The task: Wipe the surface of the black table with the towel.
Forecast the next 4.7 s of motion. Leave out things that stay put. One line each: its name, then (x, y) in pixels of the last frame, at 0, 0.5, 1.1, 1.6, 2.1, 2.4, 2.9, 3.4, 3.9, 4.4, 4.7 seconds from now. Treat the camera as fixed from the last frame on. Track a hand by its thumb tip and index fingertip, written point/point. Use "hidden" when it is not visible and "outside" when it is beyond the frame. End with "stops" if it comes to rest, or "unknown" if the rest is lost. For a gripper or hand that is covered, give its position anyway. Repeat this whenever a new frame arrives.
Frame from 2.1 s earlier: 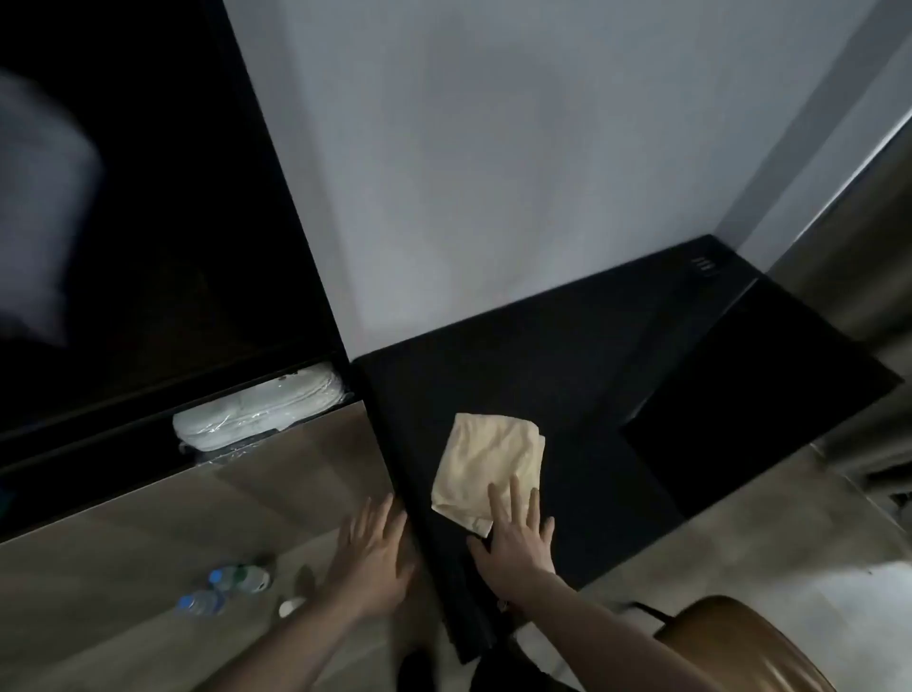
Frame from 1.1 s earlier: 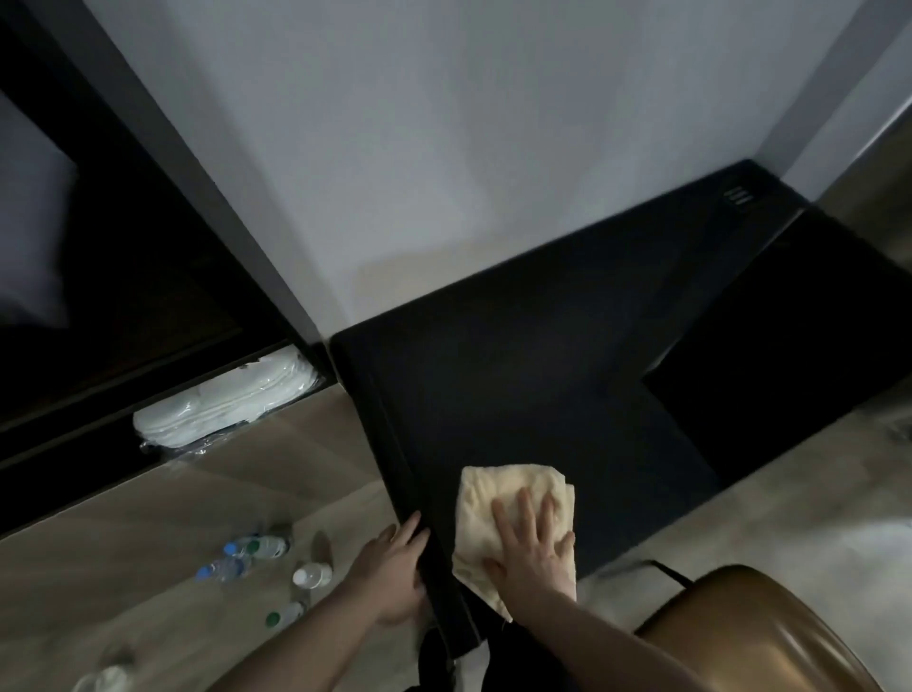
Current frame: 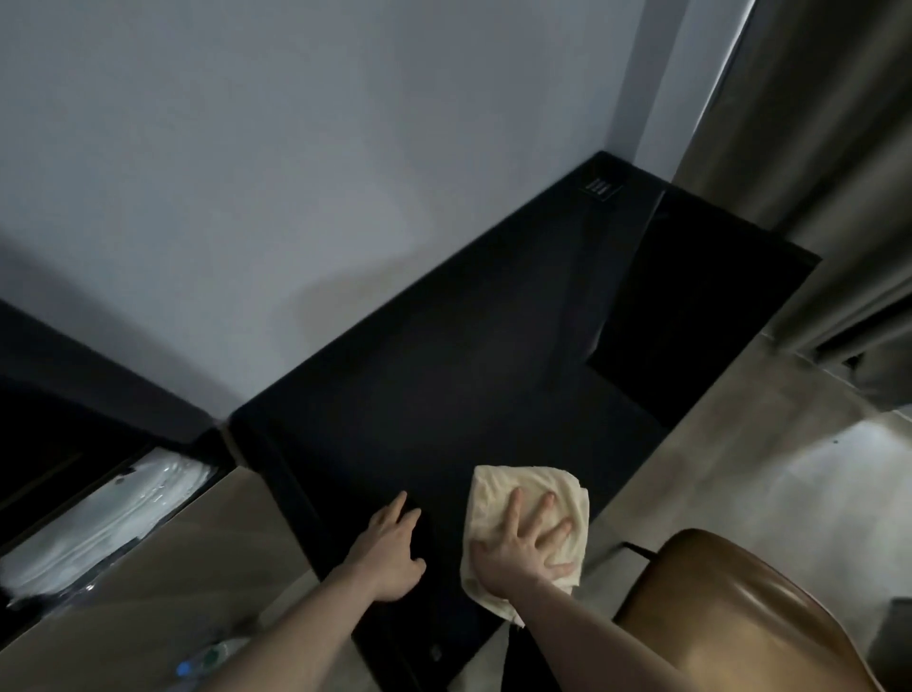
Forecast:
folded pale yellow towel: (526, 537) (575, 476) (616, 438) (696, 342) (746, 284) (769, 261) (745, 284) (633, 391) (625, 360) (593, 391) (506, 499)
left hand: (424, 552)/(419, 499) (481, 503)/(472, 456) (489, 464)/(489, 419) (594, 358)/(588, 317) (637, 320)/(626, 274) (630, 324)/(626, 272) (618, 338)/(606, 299) (496, 462)/(491, 402) (476, 481)/(472, 399) (437, 479)/(417, 424) (355, 579)/(345, 509)
right hand: (474, 533)/(520, 489) (528, 480)/(569, 437) (561, 435)/(608, 401) (646, 335)/(690, 317) (703, 281)/(739, 261) (725, 254)/(762, 239) (703, 282)/(732, 264) (586, 397)/(610, 367) (573, 363)/(604, 331) (541, 393)/(573, 365) (450, 509)/(485, 467)

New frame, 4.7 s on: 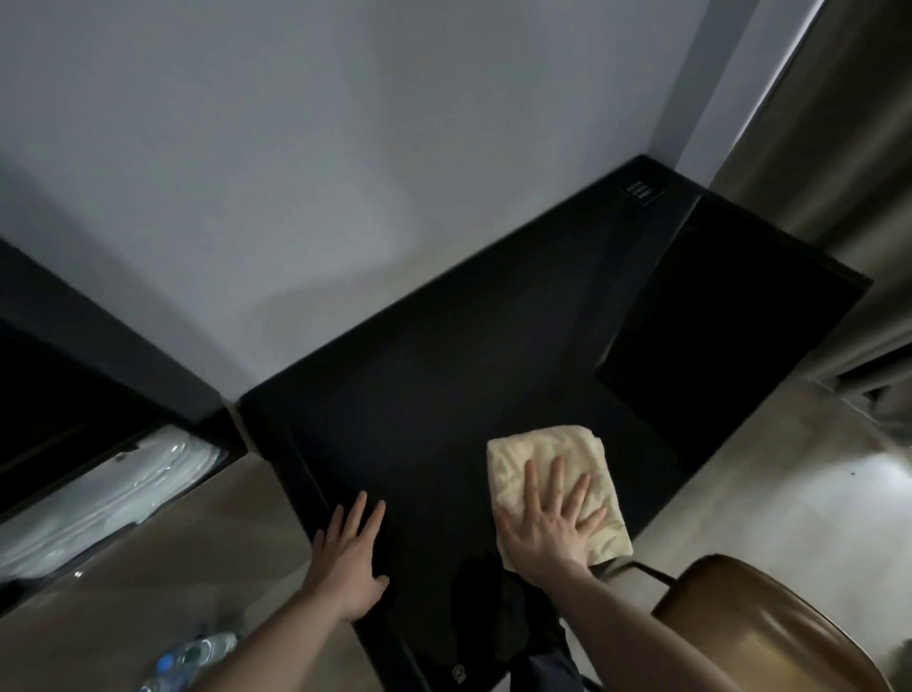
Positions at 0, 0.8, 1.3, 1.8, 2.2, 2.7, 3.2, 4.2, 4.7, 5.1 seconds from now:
folded pale yellow towel: (556, 498) (507, 576) (553, 501) (496, 595) (543, 537) (590, 435) (585, 474) (690, 330) (701, 343) (728, 312)
left hand: (389, 572)/(379, 497) (391, 597)/(385, 518) (401, 596)/(393, 521) (341, 646)/(351, 562) (406, 570)/(410, 500) (497, 478)/(484, 430) (465, 551)/(452, 492) (630, 382)/(598, 349) (630, 403)/(601, 367) (681, 370)/(636, 332)
right hand: (496, 505)/(532, 463) (436, 568)/(508, 519) (495, 518)/(540, 457) (426, 602)/(485, 549) (485, 533)/(533, 490) (538, 436)/(576, 399) (539, 525)/(571, 448) (648, 338)/(672, 309) (670, 361)/(691, 322) (708, 329)/(712, 296)

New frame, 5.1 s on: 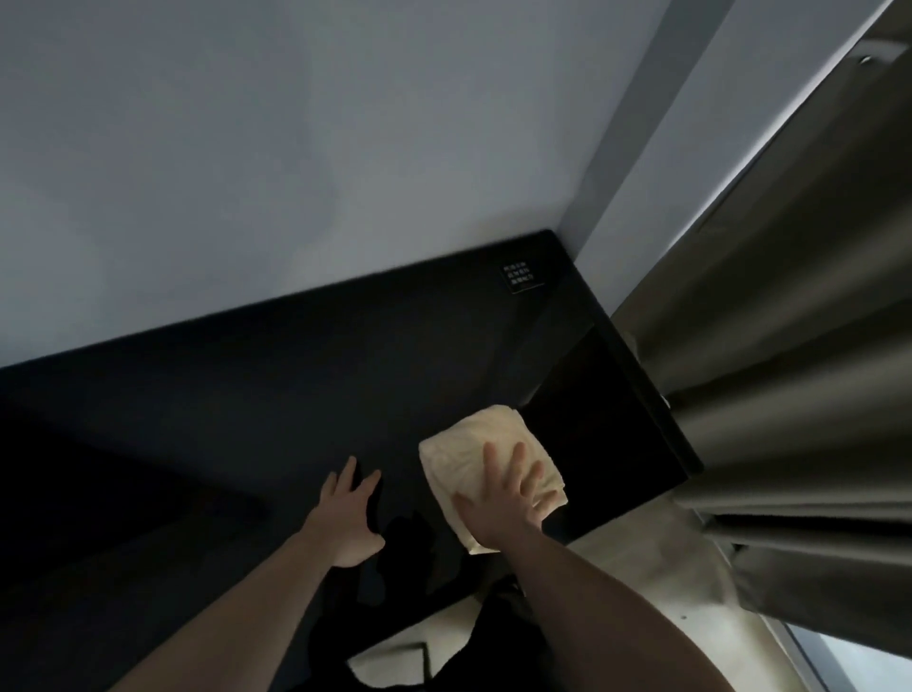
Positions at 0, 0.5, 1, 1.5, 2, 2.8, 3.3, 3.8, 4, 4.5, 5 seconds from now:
folded pale yellow towel: (492, 475) (608, 404) (614, 393) (486, 469) (515, 435) (432, 477) (332, 557) (346, 522) (327, 534) (92, 673) outside
left hand: (379, 538)/(373, 466) (536, 498)/(506, 428) (461, 546)/(442, 464) (358, 568)/(361, 477) (334, 555)/(333, 473) (225, 604)/(243, 522) outside/(114, 594) (67, 659)/(114, 560) (32, 676)/(89, 574) outside outside
right hand: (454, 490)/(490, 446) (581, 416)/(600, 378) (581, 412)/(596, 368) (444, 490)/(467, 439) (476, 451)/(501, 401) (385, 484)/(425, 443) (276, 581)/(333, 514) (286, 538)/(344, 480) (270, 539)/(327, 491) (21, 674)/(106, 612) outside

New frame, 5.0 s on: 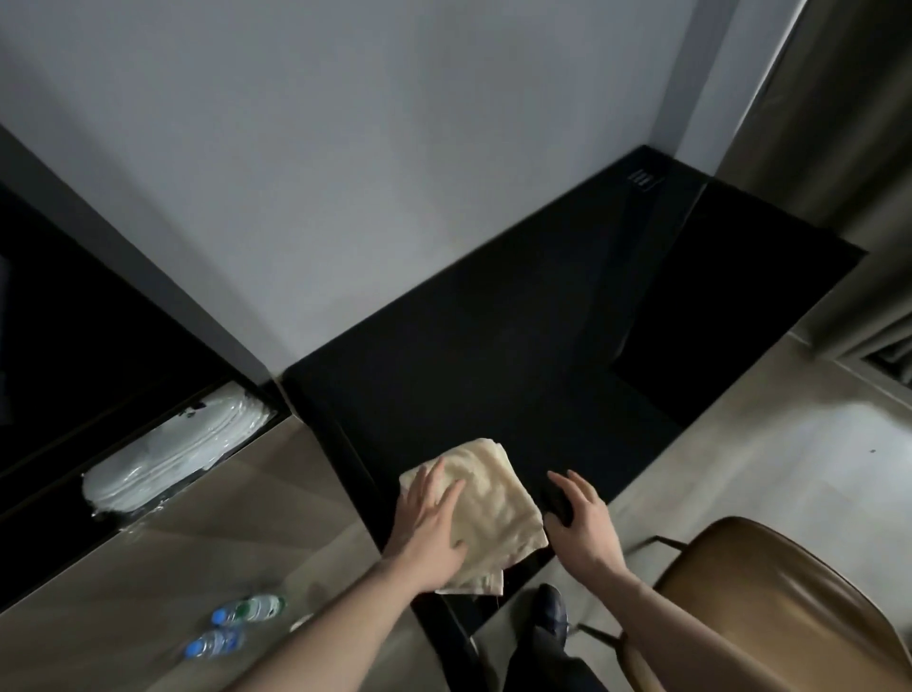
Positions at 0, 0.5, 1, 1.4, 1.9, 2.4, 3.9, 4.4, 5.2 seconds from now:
folded pale yellow towel: (472, 515) (452, 514) (416, 522) (442, 488) (523, 413) (515, 414) (638, 312) (660, 292) (751, 201)
left hand: (463, 538)/(456, 474) (490, 536)/(442, 475) (444, 540)/(409, 483) (473, 489)/(435, 454) (556, 412)/(510, 381) (442, 491)/(414, 449) (553, 413)/(513, 372) (605, 361)/(572, 324) (679, 292)/(627, 259)
right hand: (546, 517)/(545, 472) (553, 512)/(574, 463) (548, 532)/(574, 482) (588, 472)/(602, 424) (605, 440)/(620, 389) (511, 440)/(516, 382) (593, 337)/(607, 300) (626, 300)/(635, 269) (730, 213)/(732, 187)

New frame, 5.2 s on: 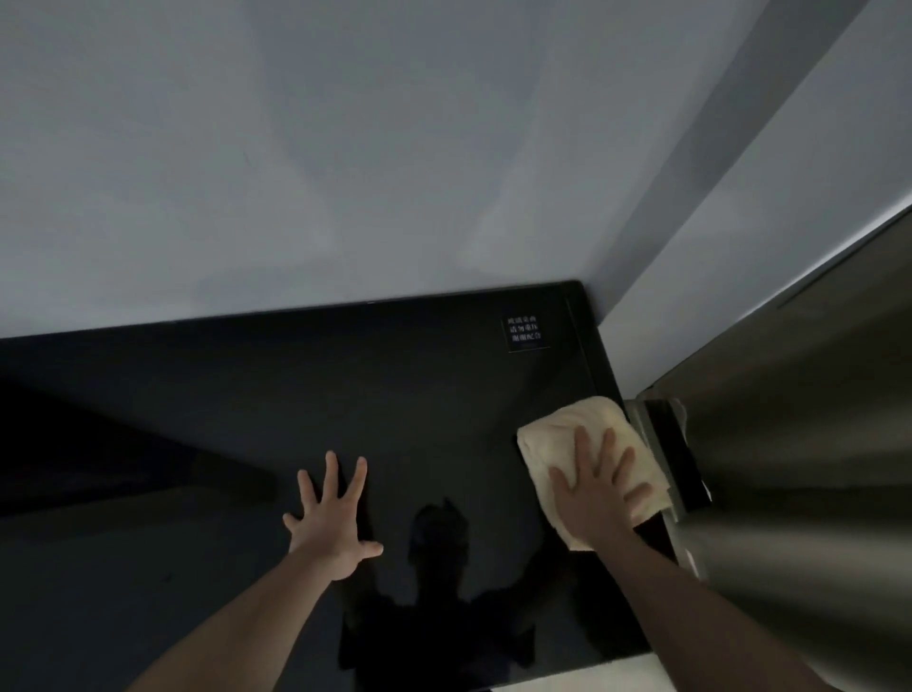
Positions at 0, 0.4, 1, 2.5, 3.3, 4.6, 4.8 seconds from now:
folded pale yellow towel: (591, 469) (590, 488) (538, 471) (356, 522) (57, 613) outside outside
left hand: (383, 545)/(360, 455) (382, 547)/(359, 454) (340, 556)/(338, 468) (11, 674)/(35, 566) outside outside outside
right hand: (554, 468)/(586, 432) (545, 484)/(581, 447) (481, 466)/(526, 435) (294, 511)/(355, 481) outside/(80, 561) outside outside

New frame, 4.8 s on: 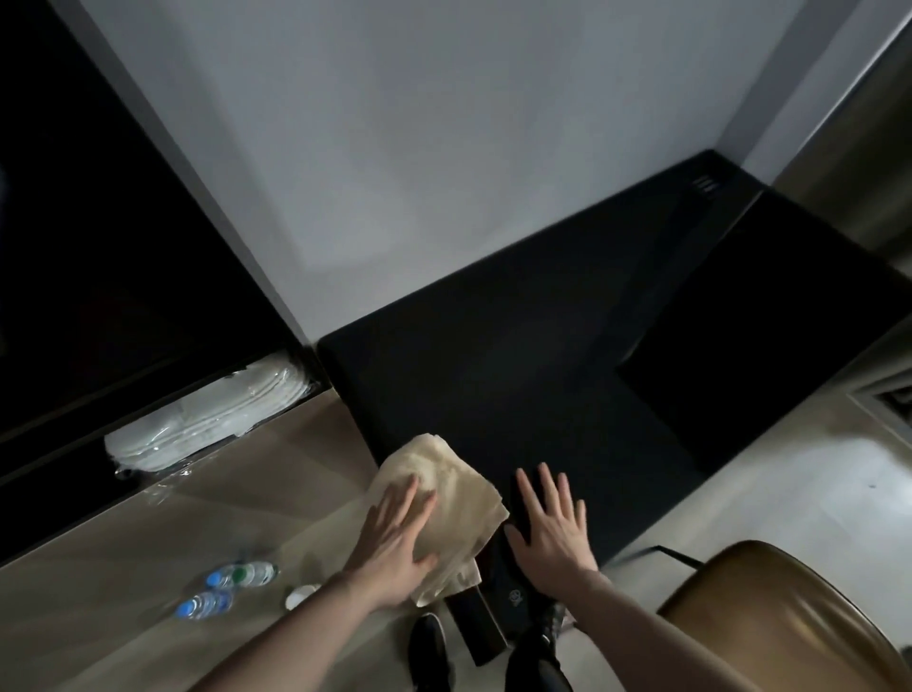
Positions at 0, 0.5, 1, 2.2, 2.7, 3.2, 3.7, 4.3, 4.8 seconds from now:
folded pale yellow towel: (435, 514) (448, 484) (455, 470) (599, 350) (599, 348) (674, 271) (733, 223) (740, 210) (755, 195)
left hand: (439, 549)/(430, 484) (483, 499)/(452, 456) (497, 475)/(455, 440) (624, 363)/(578, 336) (635, 350)/(600, 353) (703, 283)/(682, 256) (757, 238)/(747, 209) (701, 298)/(661, 261) (698, 301)/(660, 247)
right hand: (502, 520)/(517, 466) (582, 490)/(594, 441) (597, 479)/(604, 431) (717, 350)/(712, 317) (736, 325)/(727, 294) (790, 279)/(774, 256) (805, 259)/(793, 238) (737, 239)/(738, 205) (758, 208)/(738, 192)

